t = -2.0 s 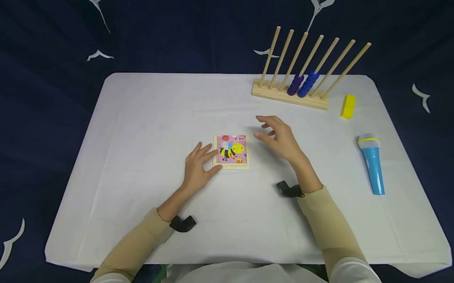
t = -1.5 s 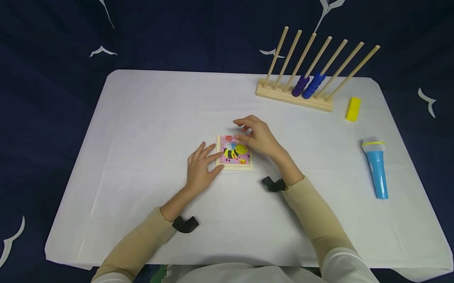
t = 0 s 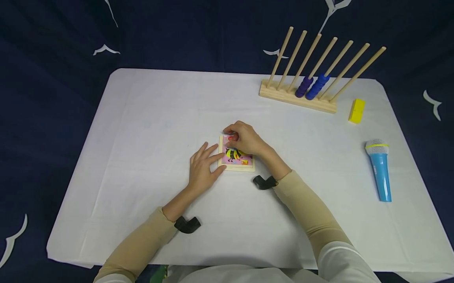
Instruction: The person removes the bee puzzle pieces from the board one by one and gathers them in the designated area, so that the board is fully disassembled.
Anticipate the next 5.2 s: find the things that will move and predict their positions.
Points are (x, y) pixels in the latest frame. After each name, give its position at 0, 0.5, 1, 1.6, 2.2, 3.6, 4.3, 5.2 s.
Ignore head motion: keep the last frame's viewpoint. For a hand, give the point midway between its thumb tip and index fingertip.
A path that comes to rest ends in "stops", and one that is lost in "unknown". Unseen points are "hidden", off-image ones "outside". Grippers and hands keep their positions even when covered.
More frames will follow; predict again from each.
pink corner puzzle piece with red patch: (227, 140) (228, 140) (228, 140) (228, 139) (227, 139) (278, 133) hidden (280, 134)
right hand: (230, 139) (230, 140) (230, 140) (232, 138) (231, 136) (285, 127) (256, 128) (237, 136)

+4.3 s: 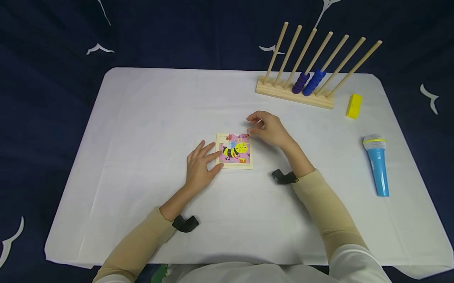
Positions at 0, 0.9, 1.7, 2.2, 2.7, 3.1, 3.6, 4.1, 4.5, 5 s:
pink edge puzzle piece with red and white marks: (233, 138) (233, 138) (234, 138) (234, 137) (234, 137) (234, 138) (240, 133) (289, 128) stops
right hand: (253, 125) (234, 134) (238, 137) (240, 137) (239, 138) (240, 137) (247, 131) (294, 123) (296, 127) (295, 128)

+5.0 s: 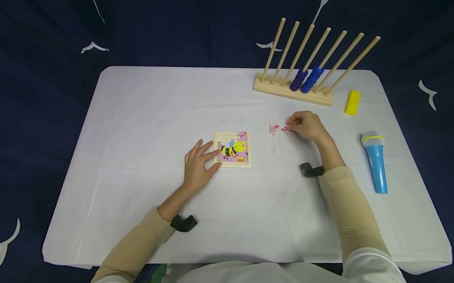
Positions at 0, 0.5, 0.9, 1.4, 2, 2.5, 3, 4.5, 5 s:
pink corner puzzle piece with yellow tab: (242, 137) (242, 137) (242, 137) (242, 137) (242, 137) (241, 135) (242, 134) (271, 126) (305, 130)
right hand: (293, 125) (293, 121) (276, 122) (249, 126) (240, 132) (241, 134) (244, 135) (277, 121) (311, 125)

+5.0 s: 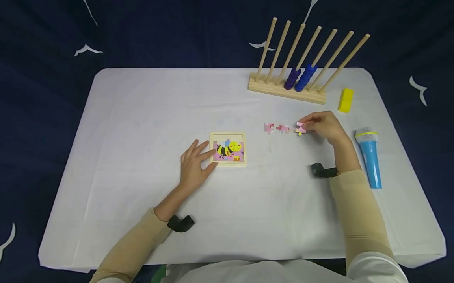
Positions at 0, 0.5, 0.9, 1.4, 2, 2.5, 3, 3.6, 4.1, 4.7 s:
right hand: (306, 123) (303, 127) (305, 123) (294, 122) (237, 136) (225, 143) (223, 146) stops

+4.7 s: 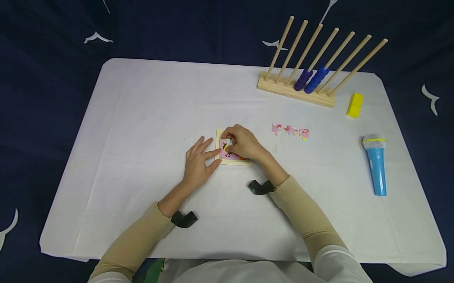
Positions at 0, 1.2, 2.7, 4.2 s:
pink puzzle piece with bee tail: (226, 143) (225, 144) (225, 143) (274, 140)
right hand: (229, 145) (229, 141) (230, 140) (281, 137)

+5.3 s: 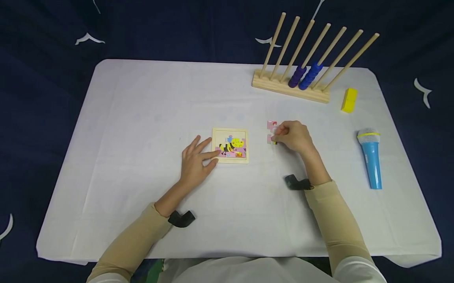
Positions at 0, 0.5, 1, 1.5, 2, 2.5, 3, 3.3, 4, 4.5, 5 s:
right hand: (281, 136) (275, 126) (245, 133) (233, 139) (234, 141) (235, 142) (235, 142) (235, 142) stops

